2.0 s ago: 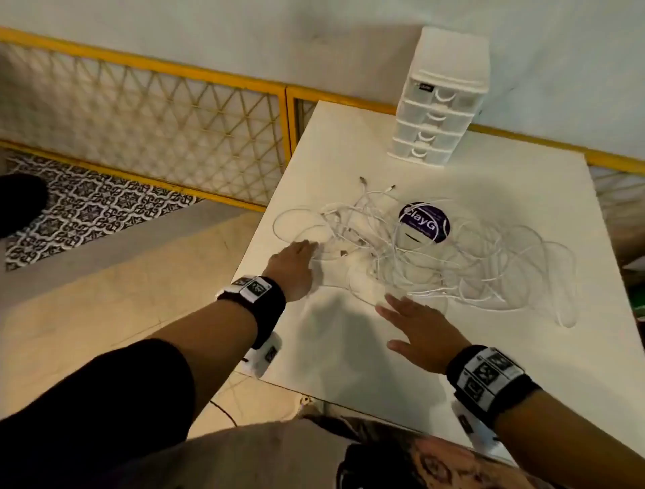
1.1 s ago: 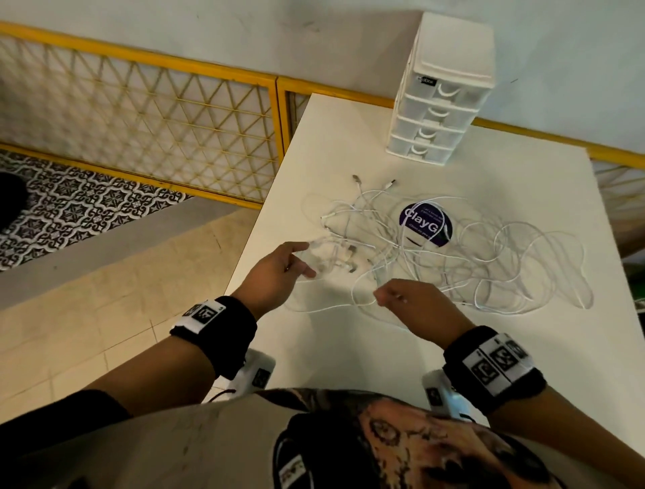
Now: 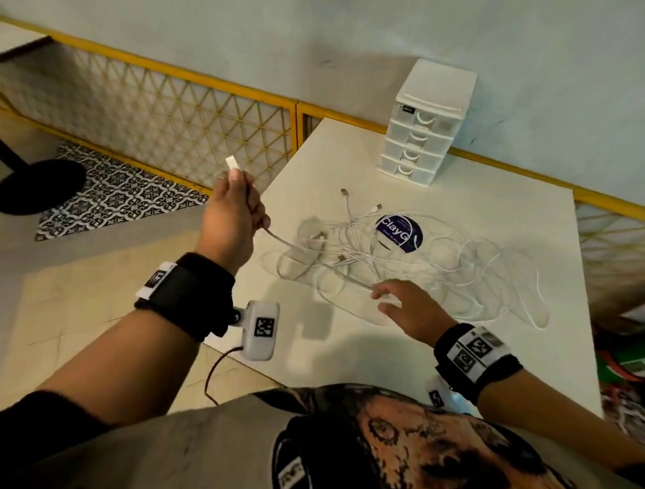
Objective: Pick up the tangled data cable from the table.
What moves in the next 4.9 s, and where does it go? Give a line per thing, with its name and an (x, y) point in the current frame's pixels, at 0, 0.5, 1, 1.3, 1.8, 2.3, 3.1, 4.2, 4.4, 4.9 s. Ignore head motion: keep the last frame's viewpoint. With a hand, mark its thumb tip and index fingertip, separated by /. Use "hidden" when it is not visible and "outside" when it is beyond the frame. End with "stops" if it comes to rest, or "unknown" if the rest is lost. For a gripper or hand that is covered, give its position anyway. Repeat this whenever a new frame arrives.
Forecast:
bunch of white data cables: (408, 264) (367, 240) (366, 245) (355, 245) (348, 246) (348, 241) (354, 242) (353, 231) (351, 231) (346, 245)
left hand: (231, 170)/(250, 182) (226, 133)/(225, 159) (270, 174)/(249, 196) (261, 181)/(252, 200) (259, 201)/(255, 224) (281, 200)/(297, 221) (283, 207)/(288, 219) (275, 172)/(293, 180) (275, 165)/(280, 179) (232, 122)/(236, 135)
right hand: (380, 308)/(373, 303) (328, 310)/(329, 317) (322, 274)/(320, 271) (309, 280)/(309, 279) (284, 295)/(276, 293) (279, 267)/(275, 277) (265, 264)/(280, 249) (283, 213)/(272, 222) (271, 214)/(270, 234) (400, 315)/(400, 319)

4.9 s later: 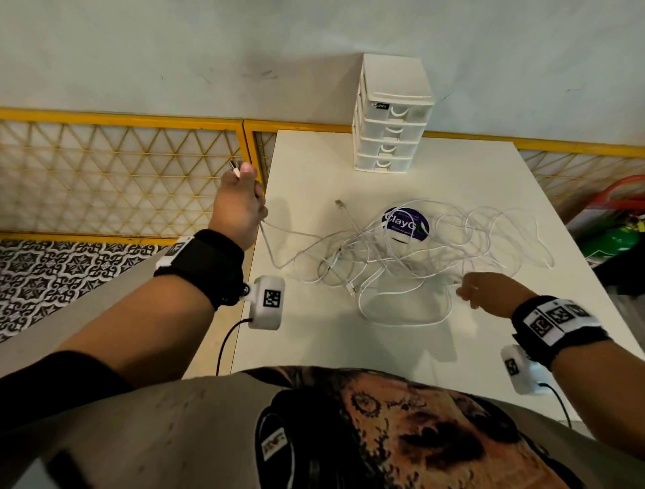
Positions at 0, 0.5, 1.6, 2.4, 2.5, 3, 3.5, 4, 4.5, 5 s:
bunch of white data cables: (408, 254) (423, 249) (423, 236) (414, 244) (404, 249) (428, 258) (394, 256) (396, 252) (409, 251) (445, 242)
left hand: (244, 162)/(253, 176) (269, 185)/(276, 201) (305, 196)/(310, 203) (291, 163)/(298, 179) (294, 166)/(304, 183) (275, 163)/(293, 176) (291, 198)/(305, 212) (296, 210)/(302, 215) (307, 195)/(313, 202) (306, 186)/(322, 187)
right hand: (463, 299)/(467, 303) (346, 263)/(339, 266) (340, 220)/(342, 209) (416, 258)/(437, 282) (400, 232)/(411, 246) (396, 236)/(401, 254) (343, 221)/(361, 235) (347, 232)/(337, 223) (388, 216)/(375, 218) (380, 230)/(371, 230)

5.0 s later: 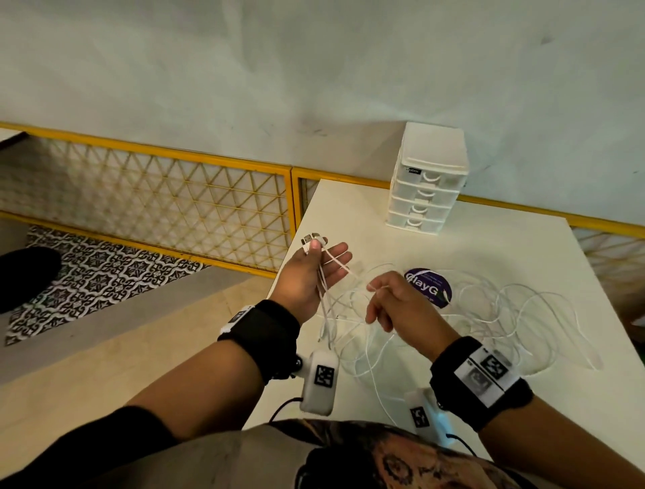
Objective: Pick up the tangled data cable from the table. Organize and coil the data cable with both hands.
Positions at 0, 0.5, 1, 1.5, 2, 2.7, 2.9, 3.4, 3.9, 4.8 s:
bunch of white data cables: (443, 318) (437, 314) (372, 326) (373, 334) (369, 338) (343, 326) (340, 329) (376, 313) (490, 274) (529, 325)
left hand: (313, 238)/(330, 241) (294, 269)/(302, 277) (271, 290)/(275, 295) (264, 293)/(268, 299) (260, 284)/(266, 289) (317, 233)/(320, 230) (350, 249)/(354, 236) (394, 211)/(393, 196) outside (370, 226)/(360, 244)
right hand: (378, 292)/(368, 291) (369, 303)/(370, 318) (341, 296)/(339, 301) (352, 301)/(346, 308) (349, 301)/(349, 307) (340, 259)/(345, 269) (339, 234)/(335, 200) (356, 262)/(370, 220) (517, 338)/(537, 313) (504, 202)/(514, 238)

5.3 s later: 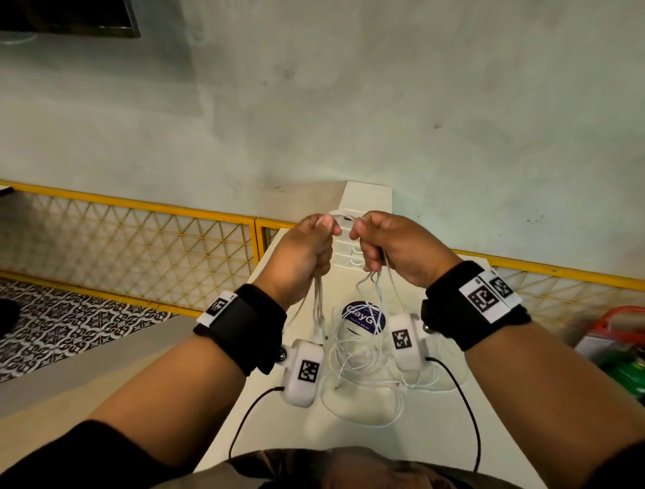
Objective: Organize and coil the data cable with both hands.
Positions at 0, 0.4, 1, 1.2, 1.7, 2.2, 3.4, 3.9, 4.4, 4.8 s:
bunch of white data cables: (358, 313) (340, 283) (326, 261) (300, 261) (273, 259) (265, 259) (231, 259) (213, 262) (220, 259) (224, 261)
left hand: (326, 217)/(336, 233) (316, 192)/(336, 198) (335, 212)/(347, 236) (285, 171)/(297, 206) (265, 165)/(246, 193) (217, 153)/(230, 181) (248, 206)/(250, 235) (235, 203)/(235, 233) (233, 212)/(256, 228) (237, 209)/(259, 232)
right hand: (354, 220)/(353, 239) (330, 257)/(324, 259) (308, 258)/(316, 275) (301, 312)/(301, 279) (362, 337)/(357, 290) (305, 295)/(301, 291) (281, 210)/(268, 220) (240, 189)/(245, 199) (255, 208)/(247, 217) (240, 215)/(232, 244)

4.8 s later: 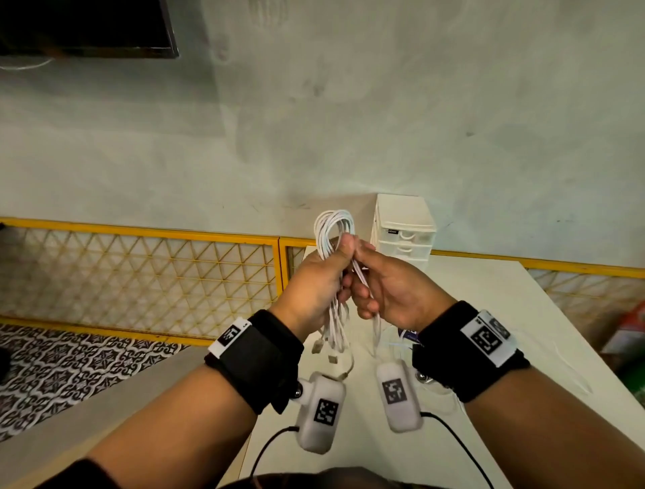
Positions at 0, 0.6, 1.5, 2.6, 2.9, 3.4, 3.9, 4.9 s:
bunch of white data cables: (336, 292) (264, 233) (373, 246) (468, 300) (499, 307) (499, 305) (489, 305) (473, 319)
left hand: (349, 234)/(369, 257) (230, 161)/(254, 183) (340, 160)/(371, 180) (489, 235)/(485, 270) (508, 231)/(517, 270) (502, 228)/(510, 283) (523, 239)/(518, 267) (492, 259)/(497, 291)
right hand: (351, 240)/(343, 273) (467, 367)/(476, 364) (455, 321)/(440, 319) (513, 248)/(512, 252) (511, 232)/(518, 224) (526, 221)/(506, 232) (509, 233)/(503, 249) (509, 243)/(489, 245)

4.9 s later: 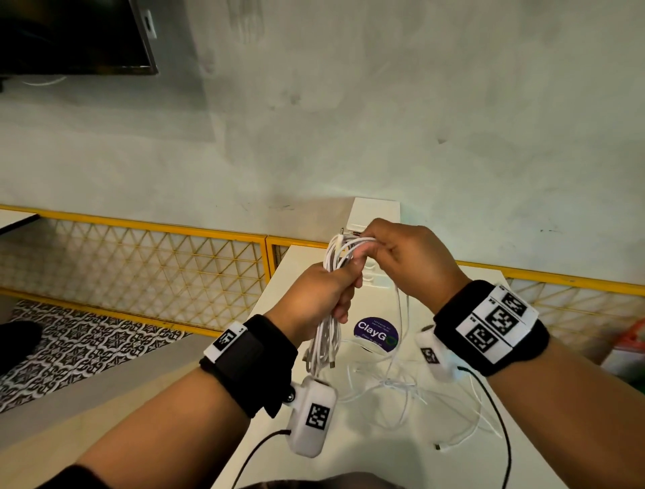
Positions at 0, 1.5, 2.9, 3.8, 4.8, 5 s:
bunch of white data cables: (333, 308) (230, 239) (241, 240) (281, 260) (336, 276) (341, 279)
left hand: (361, 256)/(360, 285) (210, 182)/(222, 199) (221, 178)/(226, 201) (290, 200)/(303, 233) (347, 220)/(357, 245) (361, 226)/(365, 245)
right hand: (359, 241)/(361, 244) (460, 335)/(471, 338) (277, 299)/(286, 268) (287, 236)/(302, 213) (359, 207)/(358, 209) (367, 226)/(367, 223)

